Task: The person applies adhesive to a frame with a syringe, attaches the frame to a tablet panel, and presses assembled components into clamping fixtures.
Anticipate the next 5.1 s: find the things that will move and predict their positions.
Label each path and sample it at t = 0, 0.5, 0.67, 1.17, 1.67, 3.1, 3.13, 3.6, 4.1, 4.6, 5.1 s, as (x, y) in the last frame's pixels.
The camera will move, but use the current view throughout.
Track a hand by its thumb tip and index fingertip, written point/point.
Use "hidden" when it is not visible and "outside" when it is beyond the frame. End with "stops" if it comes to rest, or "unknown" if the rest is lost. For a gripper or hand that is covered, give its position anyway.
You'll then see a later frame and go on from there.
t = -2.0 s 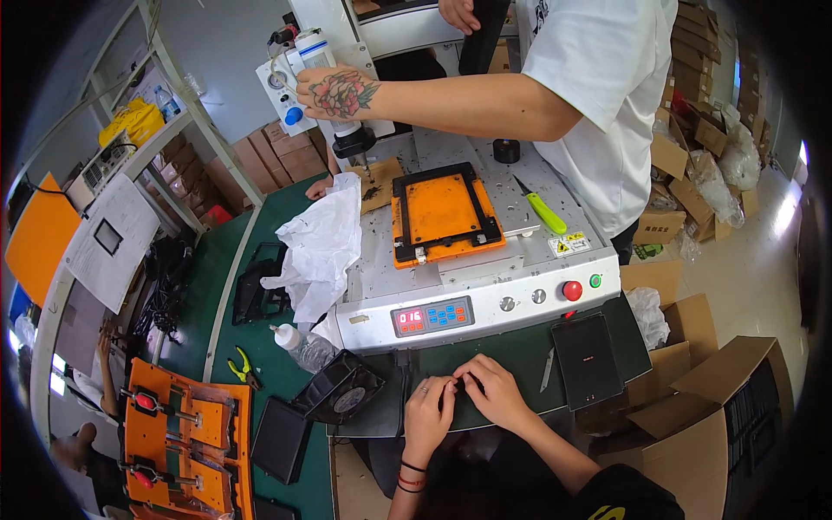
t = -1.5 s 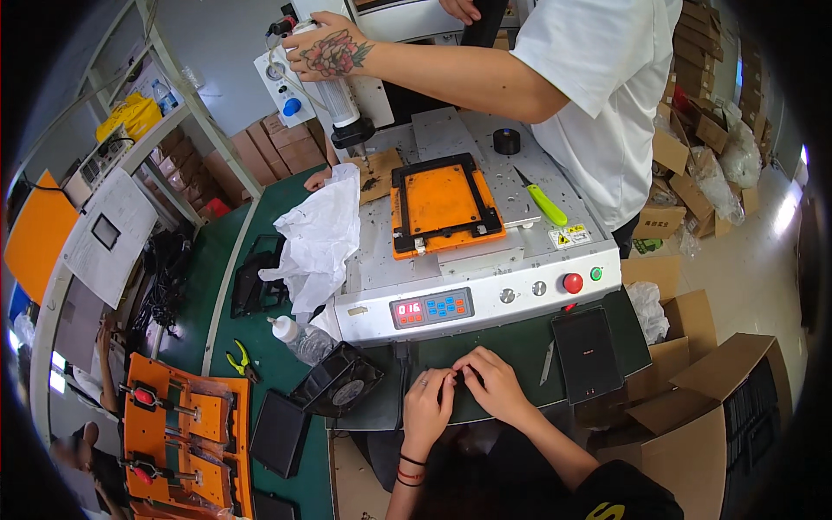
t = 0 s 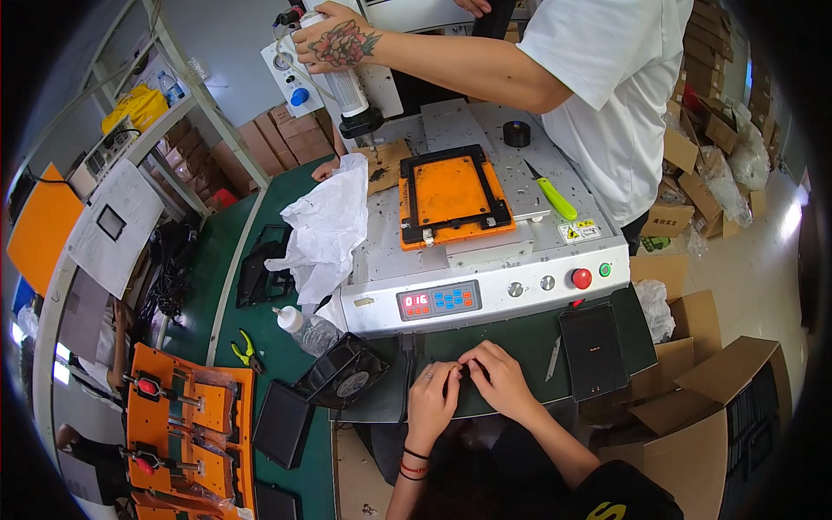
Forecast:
open cardboard box with white plastic wrap: (668, 312) (668, 312) (668, 312) (668, 312) (668, 312) (668, 312) (668, 312) (644, 335) (648, 338) stops
left hand: (455, 371)/(456, 370) (456, 371)/(456, 370) (455, 371)/(456, 370) (455, 370)/(456, 370) (455, 371)/(456, 370) (438, 371)/(442, 368) (440, 370)/(442, 368) (438, 364)/(438, 362) (439, 361)/(438, 359) (433, 361)/(432, 362) (423, 360)/(422, 364)
right hand: (473, 363)/(467, 361) (472, 363)/(467, 361) (472, 363)/(467, 361) (471, 363)/(466, 361) (472, 363)/(467, 361) (696, 286)/(703, 278) (700, 286)/(706, 279) (636, 342)/(642, 336) (653, 347)/(661, 346) (660, 387)/(678, 381) (663, 376)/(675, 381)

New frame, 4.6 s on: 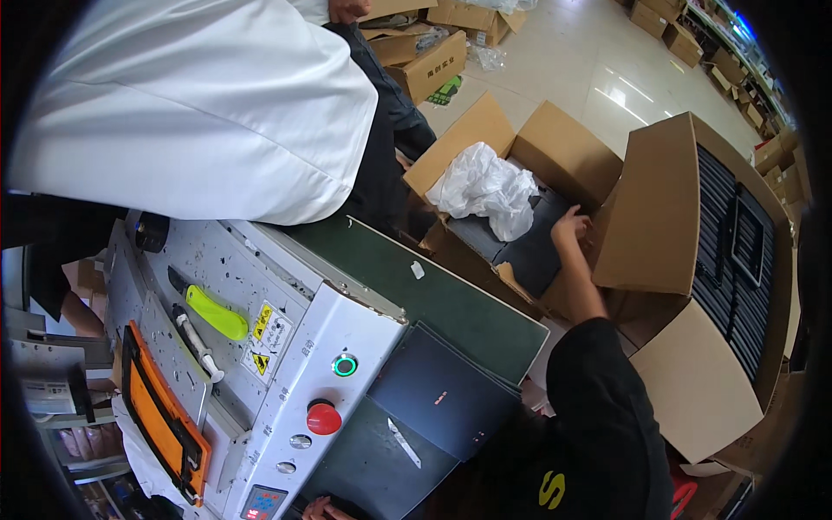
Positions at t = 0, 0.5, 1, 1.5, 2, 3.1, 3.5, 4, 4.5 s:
stack of black tablet panels: hidden hidden (555, 200) (549, 176) (536, 121) outside (407, 502) (482, 441) (457, 382)
left hand: (325, 506)/(327, 499) (319, 510)/(323, 508) (319, 511)/(324, 510) (320, 513)/(325, 509) (335, 501)/(333, 496) outside outside/(329, 509) (399, 464)/(424, 395) (405, 424)/(465, 376)
right hand: (565, 229)/(579, 207) (559, 214)/(575, 205) (566, 209)/(571, 196) (558, 186)/(566, 186) (546, 139)/(540, 138) (417, 516)/(380, 485) (475, 498)/(437, 454) (495, 494)/(502, 471) (465, 435)/(468, 415)

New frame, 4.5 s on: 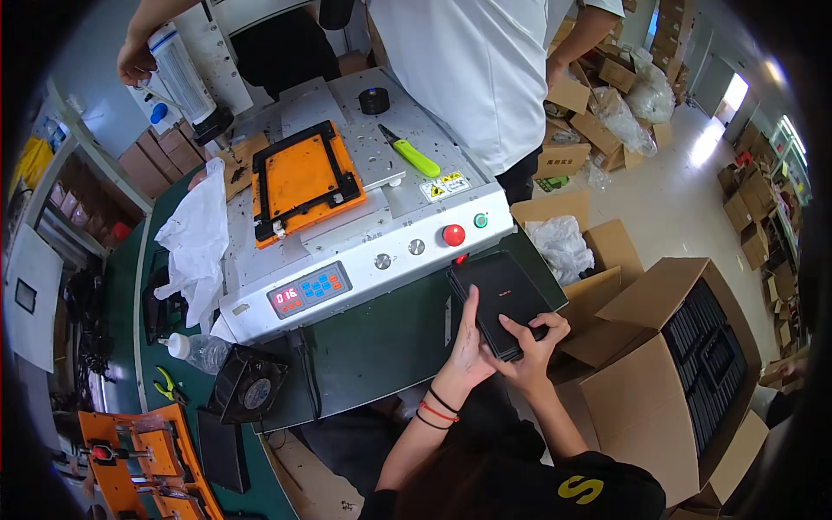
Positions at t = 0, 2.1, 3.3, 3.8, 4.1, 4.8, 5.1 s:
black rectangular plastic frame: (719, 357) (719, 357) (719, 357) (719, 357) (718, 361) (684, 289) (520, 353)
left hand: (469, 295)/(517, 290) (374, 330)/(389, 311) (475, 324)/(455, 297) (444, 330)/(437, 313) (442, 335)/(447, 328) (468, 353)/(472, 336) (427, 382)/(463, 344)
right hand: (484, 348)/(504, 319) (580, 271)/(563, 271) (542, 291)/(538, 276) (695, 323)/(701, 317) (690, 372)/(700, 358) (732, 288)/(731, 272) (557, 293)/(549, 275)

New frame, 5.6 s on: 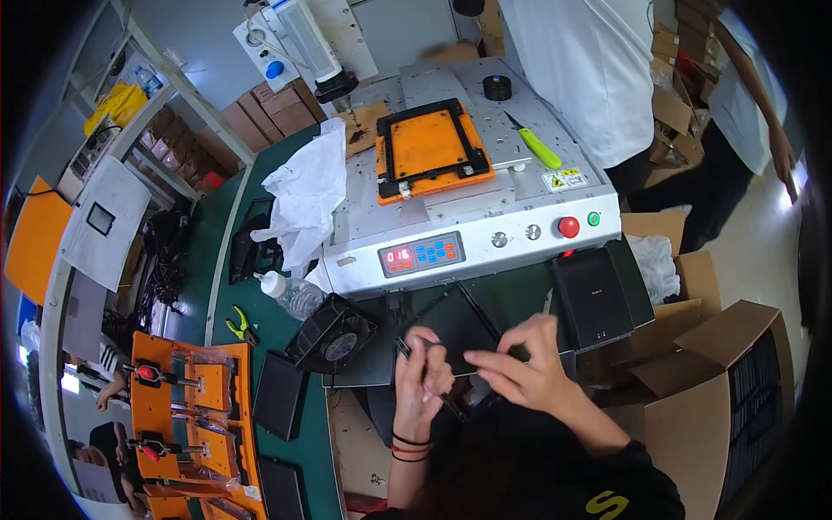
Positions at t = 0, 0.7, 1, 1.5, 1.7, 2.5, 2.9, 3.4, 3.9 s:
black rectangular plastic frame: (458, 351) (463, 335) (477, 346) (473, 323) stops
left hand: (412, 338)/(435, 337) (403, 340)/(423, 341) (420, 357)/(432, 371) (415, 352)/(421, 376) (414, 328)/(422, 340) (439, 319)/(431, 305) (438, 319)/(434, 307) stops
right hand: (481, 373)/(470, 356) (500, 394)/(493, 375) (523, 386)/(522, 365) (523, 330)/(523, 323) (516, 323)/(511, 312) (506, 300)/(500, 299) stops

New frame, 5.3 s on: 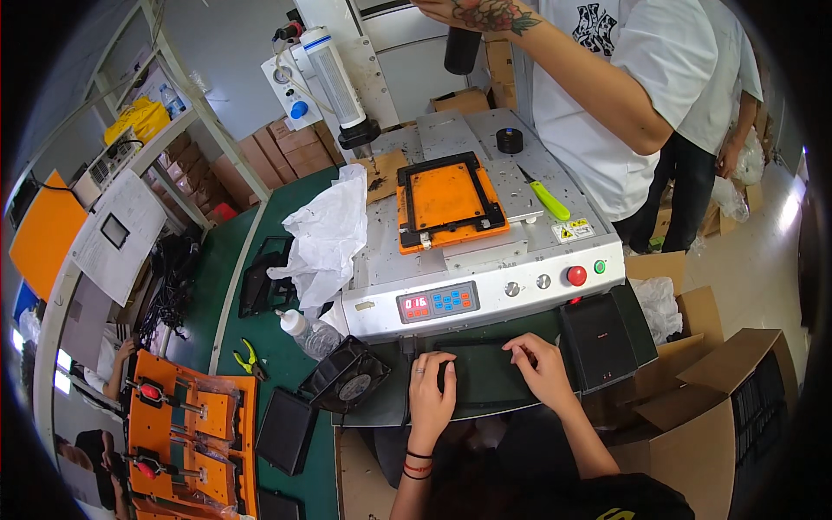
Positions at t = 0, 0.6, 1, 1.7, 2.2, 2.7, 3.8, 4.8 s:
left hand: (450, 365)/(450, 359) (449, 365)/(450, 359) (443, 364)/(444, 351) (436, 365)/(445, 351) (464, 370)/(463, 354) (495, 387)/(490, 352) (478, 390)/(482, 348) (471, 388)/(462, 373)
right hand: (515, 349)/(510, 348) (515, 348)/(509, 348) (516, 349)/(510, 348) (516, 349)/(510, 349) (517, 347)/(511, 348) (516, 350)/(511, 348) (480, 398)/(476, 378) (452, 385)/(472, 390)

